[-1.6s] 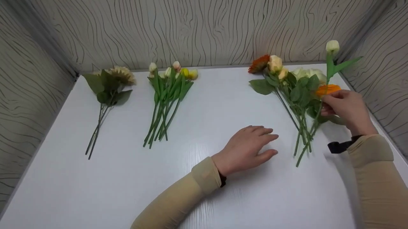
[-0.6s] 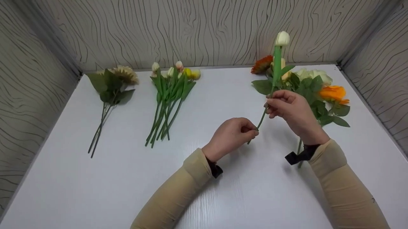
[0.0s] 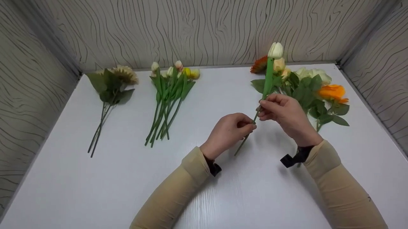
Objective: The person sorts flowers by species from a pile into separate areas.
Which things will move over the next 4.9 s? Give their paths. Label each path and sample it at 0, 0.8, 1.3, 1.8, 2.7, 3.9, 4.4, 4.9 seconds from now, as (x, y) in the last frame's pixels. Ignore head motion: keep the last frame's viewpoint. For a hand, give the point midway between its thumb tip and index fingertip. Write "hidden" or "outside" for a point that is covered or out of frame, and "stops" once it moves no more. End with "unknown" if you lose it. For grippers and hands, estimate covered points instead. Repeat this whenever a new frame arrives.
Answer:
white tulip: (264, 97) (207, 89) (183, 95) stops
white rose: (305, 97) (305, 97) (305, 97) (305, 97) (305, 97) (309, 103) (312, 91) (273, 80)
left hand: (259, 133) (207, 113) (186, 114) (186, 113) (237, 123) (277, 154) (271, 145) (259, 130)
right hand: (265, 109) (262, 107) (259, 110) (259, 110) (289, 105) (314, 122) (315, 106) (273, 101)

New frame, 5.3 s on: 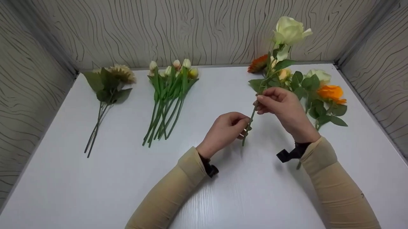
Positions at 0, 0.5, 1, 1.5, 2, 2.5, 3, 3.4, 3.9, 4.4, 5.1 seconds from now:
white rose: (266, 80) (262, 82) (230, 88) (224, 94) (226, 97) stops
white rose: (310, 101) (310, 101) (310, 101) (310, 101) (310, 101) (310, 101) (310, 101) (310, 101) (310, 106) (319, 93) (270, 73)
left hand: (255, 128) (256, 128) (232, 121) (224, 122) (224, 123) (240, 119) (280, 147) (287, 153) (285, 154) (280, 147) (261, 126)
right hand: (262, 104) (258, 105) (269, 97) (275, 94) (284, 90) (303, 92) (318, 111) (310, 120) (309, 121) (317, 104) (267, 94)

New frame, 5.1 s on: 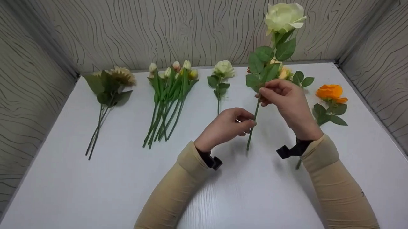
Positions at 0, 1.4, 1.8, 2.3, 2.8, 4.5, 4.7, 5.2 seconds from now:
white rose: (266, 75) (220, 87) (211, 96) (222, 97) stops
orange rose: (322, 119) (322, 119) (322, 119) (322, 119) (322, 119) (346, 122) (354, 105) (302, 81)
left hand: (261, 127) (223, 117) (216, 125) (226, 126) (229, 118) (289, 153) (285, 147) (270, 133)
right hand: (266, 94) (267, 92) (270, 91) (280, 86) (288, 90) (350, 130) (354, 114) (301, 95)

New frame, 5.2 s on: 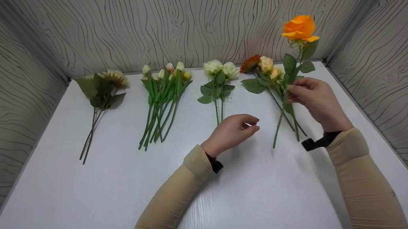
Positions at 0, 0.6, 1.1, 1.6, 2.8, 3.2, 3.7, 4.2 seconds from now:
orange rose: (293, 78) (263, 79) (261, 80) (242, 82) (221, 94) stops
left hand: (264, 131) (258, 129) (257, 128) (243, 123) (228, 123) (226, 122) (229, 121) (242, 117)
right hand: (292, 93) (264, 94) (263, 95) (267, 91) (293, 92) (295, 91) (304, 88) (304, 97)

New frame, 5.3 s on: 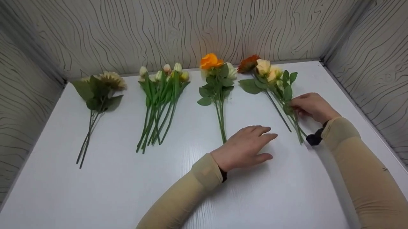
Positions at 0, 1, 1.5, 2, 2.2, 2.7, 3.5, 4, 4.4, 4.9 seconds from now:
peach rose: (288, 101) (295, 70) (263, 67) (258, 69) (257, 70) (246, 81) (223, 98) (216, 101) stops
right hand: (293, 109) (295, 88) (264, 89) (259, 95) (257, 98) (250, 101) (234, 112) (250, 104) (284, 107) (292, 112)

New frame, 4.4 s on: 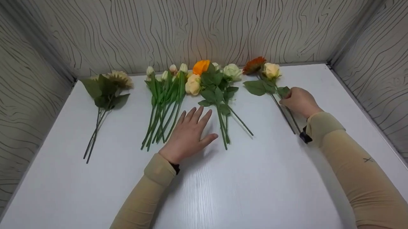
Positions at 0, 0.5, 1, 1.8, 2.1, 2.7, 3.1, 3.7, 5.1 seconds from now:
peach rose: (280, 95) (286, 98) (304, 80) (253, 84) (247, 87) (230, 86) (225, 88) (226, 95) (225, 94)
right hand: (288, 109) (297, 114) (303, 95) (252, 106) (249, 109) (257, 100) (269, 93) (275, 90) (278, 107)

